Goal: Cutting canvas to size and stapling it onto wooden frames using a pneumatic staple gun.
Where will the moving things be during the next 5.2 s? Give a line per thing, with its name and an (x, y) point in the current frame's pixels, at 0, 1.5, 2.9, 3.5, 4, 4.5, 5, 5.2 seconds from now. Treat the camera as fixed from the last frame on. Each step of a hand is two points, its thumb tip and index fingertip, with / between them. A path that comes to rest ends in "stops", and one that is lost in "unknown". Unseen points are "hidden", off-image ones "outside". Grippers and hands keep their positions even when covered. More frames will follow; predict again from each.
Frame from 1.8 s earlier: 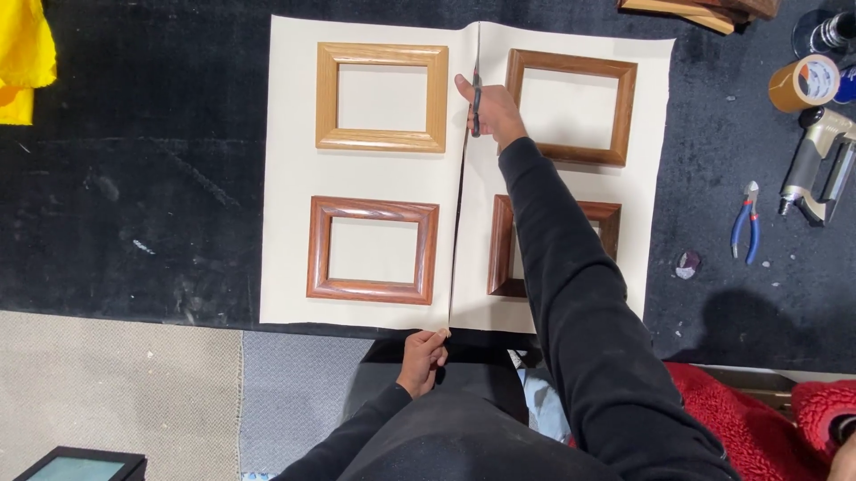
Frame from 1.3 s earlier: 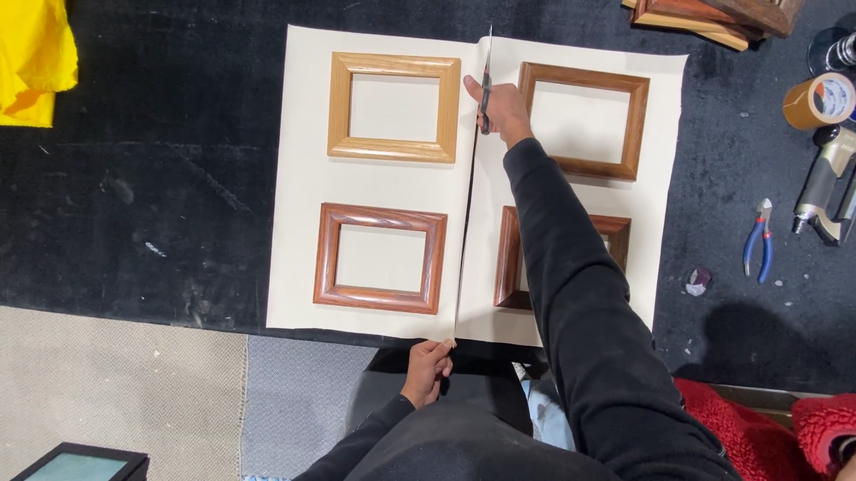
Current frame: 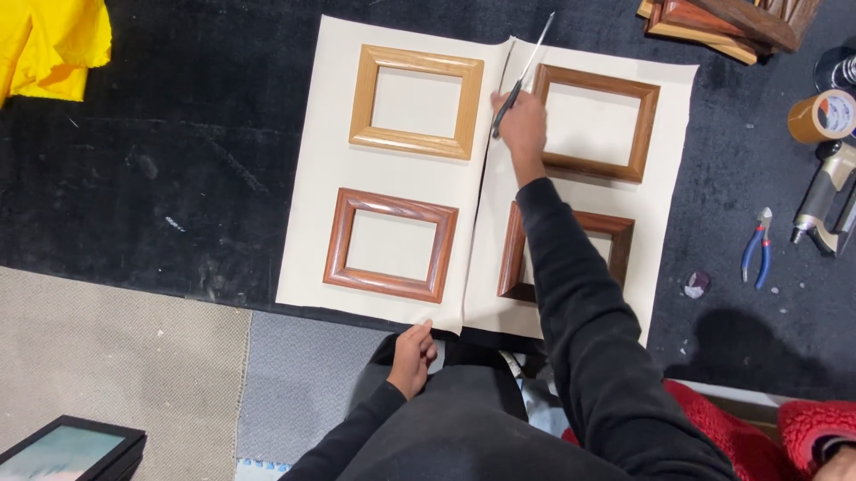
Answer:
black-handled scissors: (520, 80) (481, 195) (394, 321) (369, 316) (366, 300) (407, 310) (467, 280) (472, 274)
light oak frame: (416, 102) (419, 135) (438, 181) (438, 176) (438, 176) (412, 202) (409, 201) (389, 204)
glossy reddish wooden frame: (391, 246) (289, 190) (297, 185) (297, 180) (297, 180) (276, 158) (270, 175) (248, 187)
small cream canvas piece: (381, 244) (279, 180) (305, 174) (298, 175) (301, 176) (282, 157) (276, 167) (252, 178)
small cream canvas piece: (405, 98) (406, 121) (442, 165) (444, 163) (448, 168) (421, 192) (418, 184) (399, 187)
left hand: (430, 320)/(415, 343) (245, 269)/(245, 279) (235, 251)/(226, 245) (354, 259)/(357, 273) (360, 268)/(363, 276) (296, 255)/(293, 265) (223, 249)/(224, 252) (205, 269)/(201, 273)
right hand: (494, 92)/(498, 104) (458, 215)/(467, 210) (365, 338)/(377, 337) (345, 333)/(356, 343) (345, 312)/(356, 325) (384, 328)/(395, 315) (436, 272)/(450, 278) (446, 273)/(456, 274)

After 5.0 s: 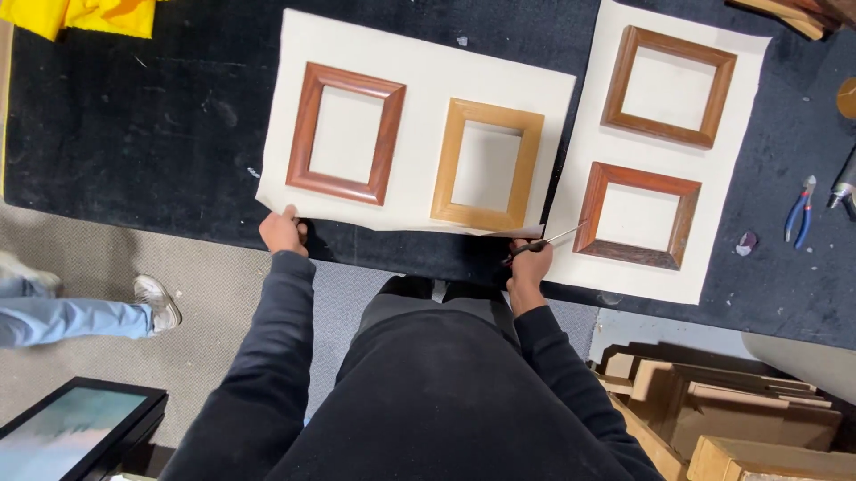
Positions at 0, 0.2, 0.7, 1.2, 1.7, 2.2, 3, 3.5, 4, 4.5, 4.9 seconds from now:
black-handled scissors: (546, 242) (563, 235) (466, 203) (473, 199) (465, 210) (454, 226) (385, 292) (390, 271) stops
light oak frame: (487, 164) (477, 167) (474, 167) (480, 163) (478, 166) (470, 172) stops
glossy reddish wooden frame: (346, 134) (333, 146) (335, 146) (335, 146) (334, 145) (328, 152) stops
small cream canvas piece: (346, 126) (332, 136) (333, 138) (333, 138) (333, 138) (333, 138) (337, 135) stops
small cream canvas piece: (490, 148) (478, 150) stops
left hand: (291, 208)/(291, 211) (280, 227)/(278, 231) (329, 213)/(330, 190) (333, 213)/(335, 189) (332, 211)/(336, 187) (337, 223)/(336, 198) (393, 243)/(394, 243) stops
right hand: (515, 233)/(528, 240) (535, 234)/(548, 235) (472, 227)/(478, 216) (474, 214)/(482, 213) (467, 228)/(474, 219) (432, 251)/(458, 234) (370, 287)/(373, 318) (372, 270)/(378, 292) stops

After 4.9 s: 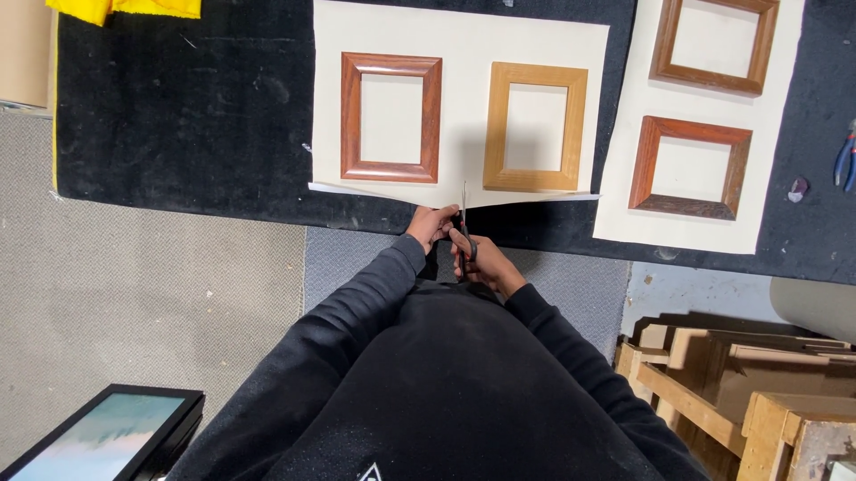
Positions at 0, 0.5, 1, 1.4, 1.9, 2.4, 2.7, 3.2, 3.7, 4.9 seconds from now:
black-handled scissors: (464, 230) (466, 230) (464, 230) (465, 222) (466, 215) (470, 196) (468, 190) (467, 169) (466, 157) (465, 111)
right hand: (449, 228)/(452, 252) (450, 229)/(453, 253) (449, 237)/(456, 256) (450, 232)/(458, 248) (451, 222)/(459, 241) (454, 202)/(461, 220) (451, 195)/(459, 216) (449, 176)/(463, 199) (449, 162)/(463, 185) (442, 113)/(463, 144)

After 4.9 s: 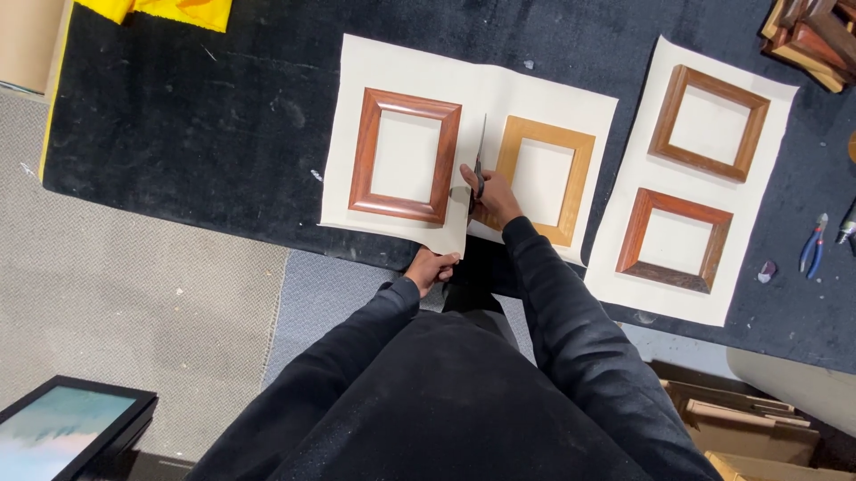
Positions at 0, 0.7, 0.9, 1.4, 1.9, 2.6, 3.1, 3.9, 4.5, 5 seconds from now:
black-handled scissors: (479, 164) (475, 180) (478, 168) (479, 152) (484, 118) outside (530, 231) (523, 248) (520, 297) (692, 292)
light oak frame: (539, 179) (539, 179) (539, 179) (539, 179) (539, 179) (539, 179) (542, 174) (522, 194) (520, 219) (603, 174)
glossy reddish wooden frame: (405, 156) (405, 156) (405, 156) (405, 156) (405, 156) (405, 156) (409, 152) (421, 154) (504, 208) (584, 171)
small cream canvas piece: (404, 147) (402, 154) (404, 152) (403, 147) (401, 146) (405, 144) (410, 148) (410, 148) (410, 148) (486, 132)
left hand: (461, 254)/(459, 257) (461, 257)/(458, 256) (461, 256)/(459, 256) (462, 252)/(456, 250) (460, 251)/(457, 254) (464, 252)/(461, 258) (375, 216)/(378, 190) (424, 217)/(424, 194) (530, 284)/(526, 250) (633, 242)/(627, 215)
right hand: (457, 164)/(472, 194) (456, 184)/(467, 207) (458, 170)/(471, 194) (460, 152)/(475, 180) (465, 115)/(479, 144) outside (513, 244)/(526, 244) (535, 253)/(530, 252) (535, 283)/(540, 281) (695, 275)/(699, 279)

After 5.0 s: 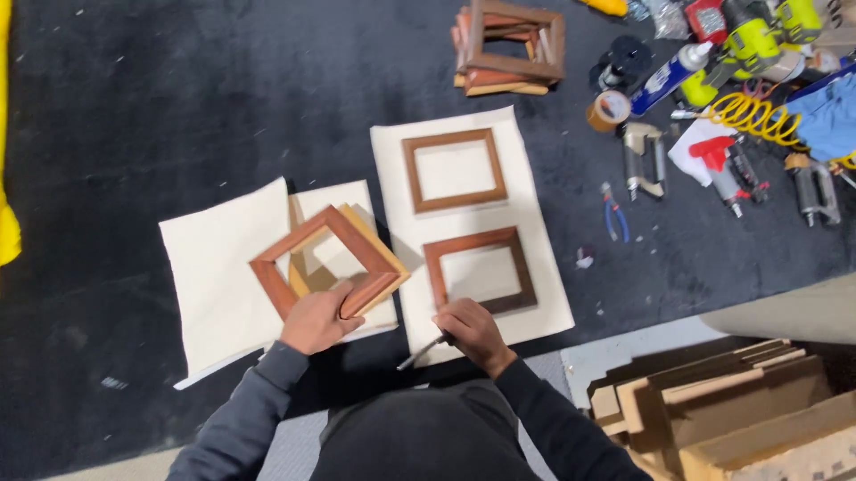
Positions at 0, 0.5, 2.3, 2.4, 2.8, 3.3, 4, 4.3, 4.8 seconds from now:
black-handled scissors: (436, 342) (608, 257) (354, 165) (365, 199) (454, 228) (535, 223) (554, 223) (532, 244) (467, 295)
light oak frame: (346, 266) (476, 111) hidden (43, 290) (393, 67) (509, 33) (518, 36) stops
glossy reddish wooden frame: (326, 273) (452, 120) hidden (36, 351) (369, 86) (493, 37) (509, 22) (506, 37) (506, 37)
small cream canvas piece: (230, 281) (384, 90) (229, 243) (229, 280) (292, 255) (292, 255) (292, 255) (297, 259) (291, 252)
left hand: (362, 324)/(353, 300) (480, 168)/(485, 148) unknown
right hand: (430, 326)/(439, 326) (592, 252)/(606, 258) (336, 198)/(325, 184) (356, 229)/(343, 212) (440, 245)/(446, 239) (519, 235)/(533, 236) (539, 238)/(548, 237) (517, 263)/(528, 262) (447, 313)/(461, 313)

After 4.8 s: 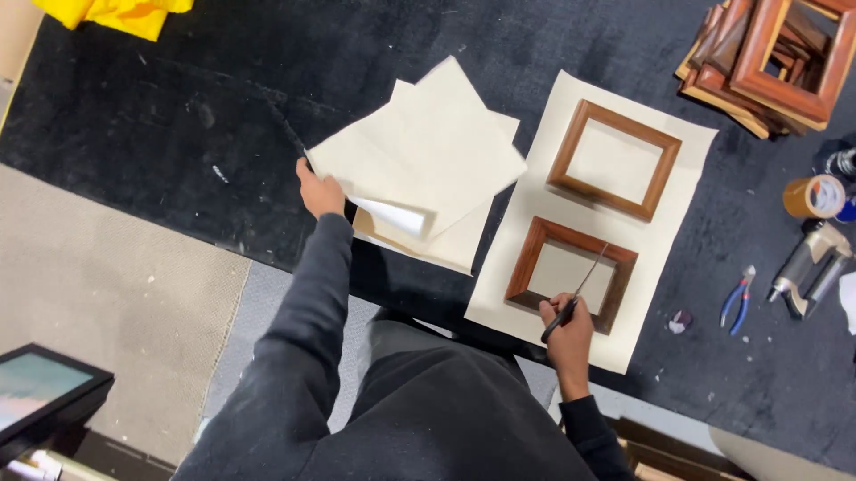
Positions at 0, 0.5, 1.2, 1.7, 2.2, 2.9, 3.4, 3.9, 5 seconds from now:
black-handled scissors: (574, 298) (485, 286) (412, 246) (564, 322) outside outside outside (667, 365) (525, 312)
brown wooden frame: (614, 160) (614, 160) (614, 160) (614, 160) (614, 160) (614, 160) (614, 160) (614, 160) (626, 175)
two-tone red and dark brown frame: (571, 275) (571, 275) (571, 275) (571, 275) (571, 275) (571, 275) (571, 275) (571, 275) (521, 233)
small cream canvas piece: (417, 150) (430, 171) (439, 164) (564, 254) outside outside hidden hidden hidden
small cream canvas piece: (436, 180) (437, 175) (434, 162) (545, 231) outside outside hidden hidden hidden
long cream canvas strip: (593, 219) (593, 219) (593, 219) (593, 219) (593, 219) (593, 219) (593, 219) (593, 219) (572, 204)
left hand: (324, 181)/(301, 161) (379, 249)/(377, 253) (318, 221)/(318, 218) (372, 225)/(381, 231) (502, 317)/(506, 315) outside outside (591, 456)/(619, 453) (483, 314)/(478, 312)
right hand: (543, 302)/(555, 310) (468, 270)/(484, 271) (430, 248)/(427, 238) (553, 341)/(558, 331) outside outside outside (639, 357)/(649, 355) (507, 333)/(514, 330)

